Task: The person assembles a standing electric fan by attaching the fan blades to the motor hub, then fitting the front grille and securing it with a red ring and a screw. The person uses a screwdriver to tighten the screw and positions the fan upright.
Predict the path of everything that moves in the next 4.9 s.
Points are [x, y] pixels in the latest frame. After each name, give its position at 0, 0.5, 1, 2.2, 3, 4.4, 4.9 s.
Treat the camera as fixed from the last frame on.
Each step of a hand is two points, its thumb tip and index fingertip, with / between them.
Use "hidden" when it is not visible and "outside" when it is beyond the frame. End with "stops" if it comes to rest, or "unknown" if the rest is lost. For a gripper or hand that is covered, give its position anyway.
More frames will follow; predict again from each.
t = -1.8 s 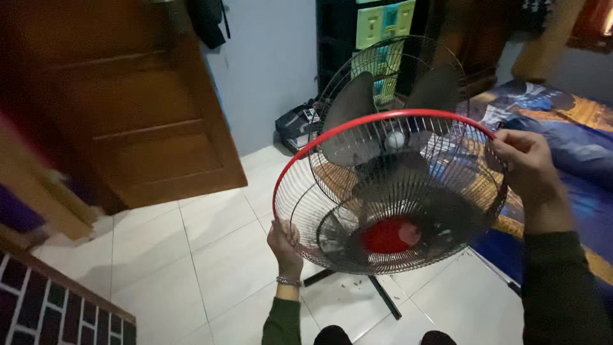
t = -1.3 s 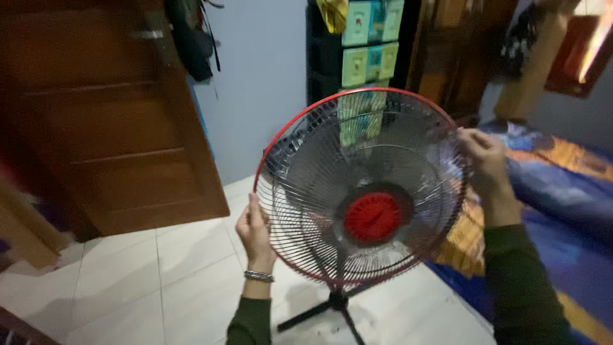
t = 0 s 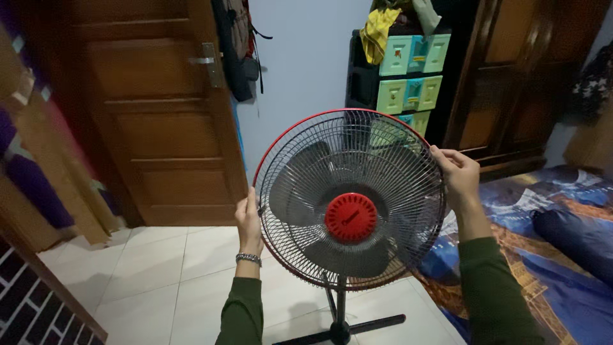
front fan grille with red ring: [350, 203] [353, 203] [352, 208] [347, 208] [342, 208] [349, 212] [355, 216]
left hand: [250, 181]/[263, 193] [254, 178]/[261, 181] [253, 182]/[263, 187] [251, 187]/[260, 191] [246, 192]/[254, 195] [273, 269]/[280, 259] [280, 272]/[292, 256]
right hand: [431, 142]/[428, 143] [433, 139]/[432, 144] [434, 145]/[436, 149] [431, 152]/[426, 155] [438, 165]/[430, 159] [459, 260]/[432, 240] [459, 272]/[439, 251]

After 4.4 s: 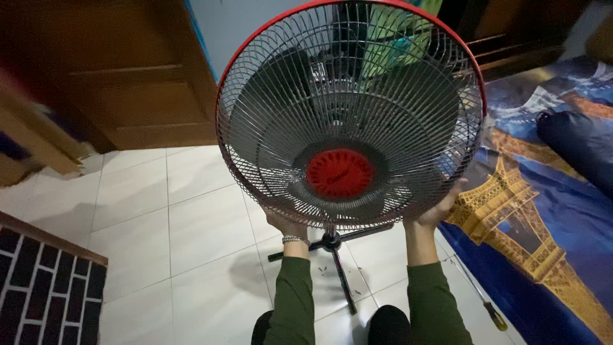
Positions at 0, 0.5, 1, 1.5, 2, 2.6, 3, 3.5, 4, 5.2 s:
front fan grille with red ring: [345, 132] [351, 137] [360, 137] [364, 135] [362, 137] [360, 136] [360, 130] [370, 123] [379, 119] [348, 135]
left hand: [262, 197]/[269, 185] [270, 200]/[281, 182] [280, 199]/[286, 186] [274, 205]/[279, 192] [272, 205]/[285, 193] [299, 216]/[290, 204] [314, 216]/[290, 202] [327, 211]/[309, 199] [327, 210]/[312, 198] [284, 210]/[280, 203]
right hand: [466, 184]/[438, 163] [463, 196]/[443, 172] [460, 190]/[447, 165] [466, 194]/[453, 166] [465, 202]/[448, 176] [431, 224]/[425, 217] [381, 230]/[359, 224] [408, 217]/[370, 219] [408, 219]/[377, 222] [415, 223]/[412, 210]

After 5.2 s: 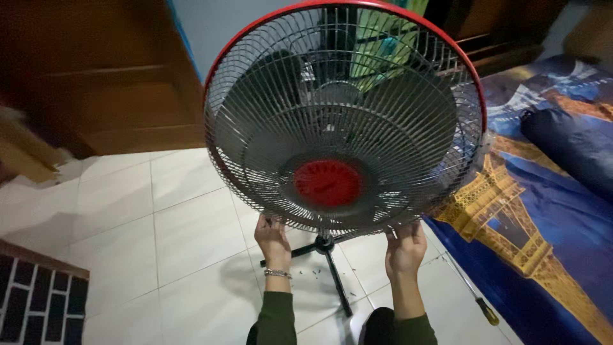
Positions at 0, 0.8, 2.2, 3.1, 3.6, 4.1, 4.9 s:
screwdriver with yellow and black handle: [476, 296] [476, 296] [476, 296] [476, 296] [476, 296] [476, 296] [454, 337]
left hand: [276, 214]/[271, 207] [235, 177]/[238, 167] [232, 147]/[219, 129] [242, 141]/[218, 123] unknown
right hand: [409, 223]/[406, 210] [461, 171]/[443, 161] [460, 133]/[462, 110] [466, 127]/[464, 106] [462, 260]/[476, 248] outside outside/[442, 342]

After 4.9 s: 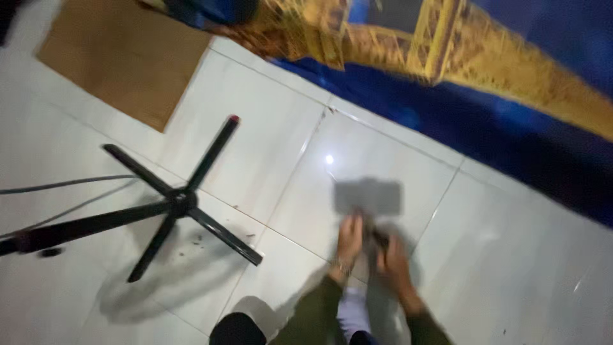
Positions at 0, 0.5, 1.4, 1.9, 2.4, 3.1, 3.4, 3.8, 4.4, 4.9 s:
screwdriver with yellow and black handle: [372, 230] [333, 247] [503, 290] hidden hidden hidden hidden hidden hidden hidden
left hand: [364, 196]/[373, 204] [353, 271]/[364, 277] unknown
right hand: [370, 232]/[374, 212] [358, 272]/[354, 260] unknown

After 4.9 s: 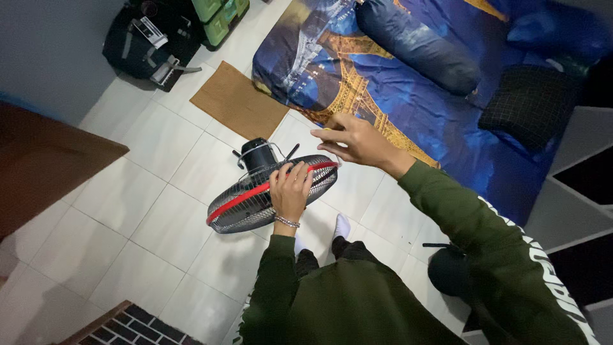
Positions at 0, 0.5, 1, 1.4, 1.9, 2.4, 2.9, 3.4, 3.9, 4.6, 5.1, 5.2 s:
right hand: [325, 148]/[313, 133] [336, 144]/[319, 126] [338, 143]/[326, 129] [334, 141]/[330, 129] [340, 140]/[330, 129] [340, 134]/[337, 122] [332, 144]/[328, 130] [326, 149]/[331, 138] stops

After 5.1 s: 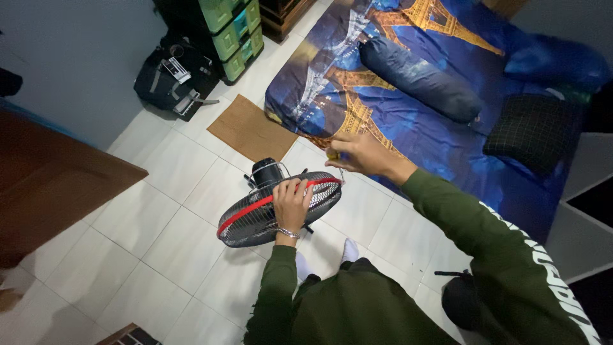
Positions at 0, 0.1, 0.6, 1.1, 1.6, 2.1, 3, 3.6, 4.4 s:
screwdriver with yellow and black handle: [335, 157] [335, 158] [337, 161] [340, 168] [338, 168] [336, 168] [336, 168] [340, 169] [335, 167]
right hand: [330, 165]/[335, 155] [333, 165]/[334, 155] [330, 166]/[334, 157] [333, 161]/[336, 157] [335, 173]/[335, 161] [334, 167]/[330, 158] [333, 167]/[328, 155] [339, 167]/[325, 148] [332, 175]/[321, 163]

